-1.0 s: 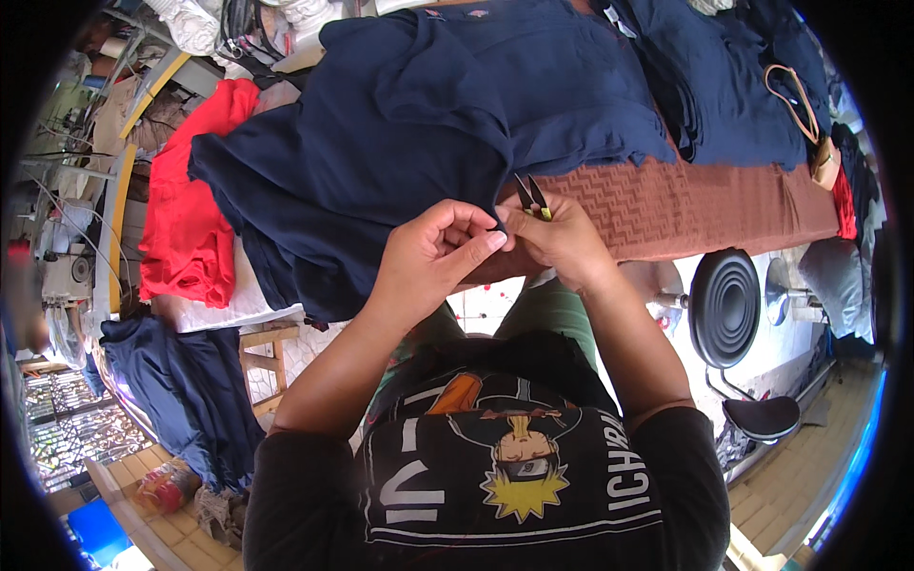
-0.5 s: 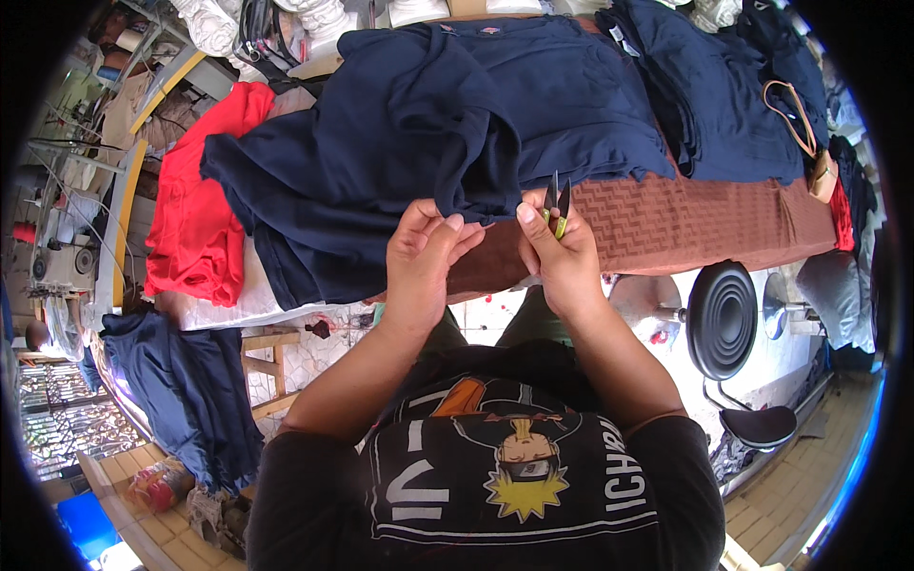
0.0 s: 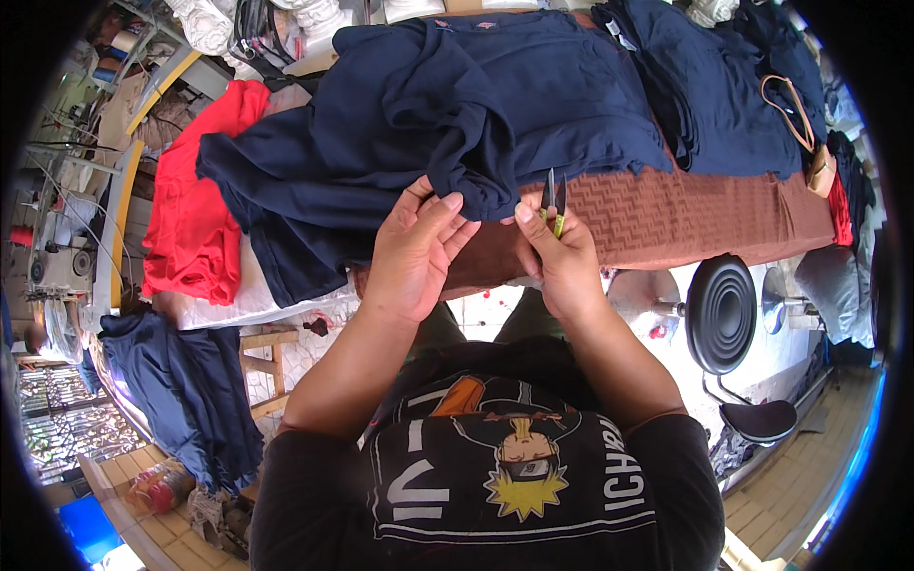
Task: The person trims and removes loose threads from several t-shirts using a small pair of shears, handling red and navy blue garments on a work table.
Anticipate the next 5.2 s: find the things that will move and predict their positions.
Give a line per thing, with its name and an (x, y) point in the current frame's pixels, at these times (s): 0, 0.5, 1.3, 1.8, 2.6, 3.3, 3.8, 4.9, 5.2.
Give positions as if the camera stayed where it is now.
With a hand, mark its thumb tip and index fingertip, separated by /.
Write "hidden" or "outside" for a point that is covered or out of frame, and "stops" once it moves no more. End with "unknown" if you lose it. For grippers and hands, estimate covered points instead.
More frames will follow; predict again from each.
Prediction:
navy blue t-shirt: (368, 168) (369, 166) (371, 170) (381, 159) (398, 134) (477, 65) (452, 138) (455, 180) (460, 175)
small yellow-handled thread shears: (553, 206) (540, 222) (550, 223) (571, 220) (614, 66) (797, 54) (738, 135) (620, 196) (638, 200)
left hand: (449, 198)/(443, 176) (460, 207)/(442, 185) (460, 209)/(440, 184) (456, 182)/(462, 159) (516, 71)/(519, 43) (377, 45)/(357, 34) (378, 265)/(396, 163) (400, 192)/(401, 143) (421, 243)/(410, 142)
right hand: (520, 208)/(512, 209) (515, 221)/(533, 192) (532, 229)/(543, 202) (546, 226)/(541, 196) (582, 41)/(593, 65) (775, 17)/(772, 24) (729, 128)/(725, 132) (606, 199)/(613, 184) (622, 198)/(628, 192)

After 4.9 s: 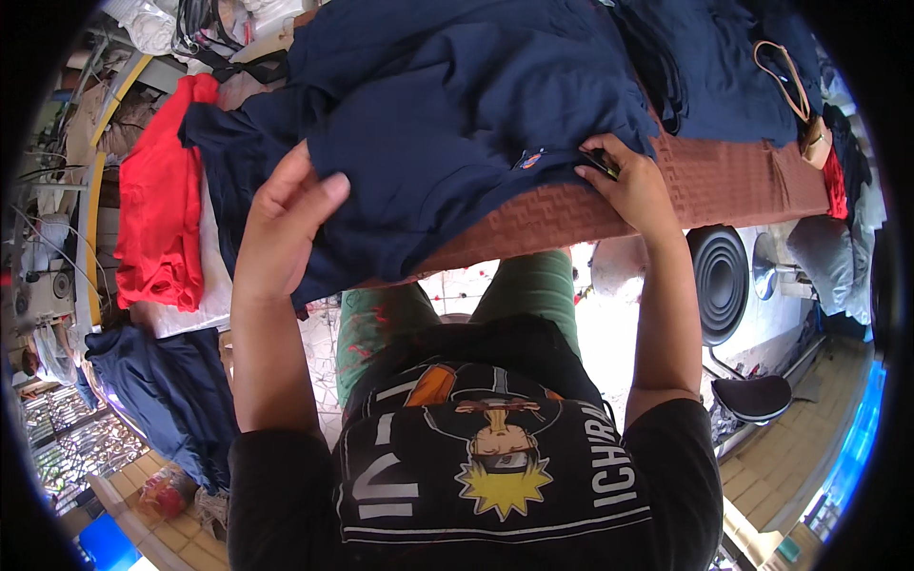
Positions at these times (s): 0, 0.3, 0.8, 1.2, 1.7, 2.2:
small yellow-handled thread shears: (601, 163) (621, 167) (571, 156) (610, 145) (548, 135) (550, 140)
left hand: (337, 182)/(339, 125) (364, 238)/(345, 123) (356, 236)/(348, 111) (343, 212)/(344, 140) (502, 157)/(509, 135) (497, 162)/(499, 149)
right hand: (585, 167)/(592, 150) (603, 166)/(610, 158) (562, 160)/(559, 133) (602, 140)/(604, 114) (528, 140)/(531, 122) (526, 140)/(531, 129)

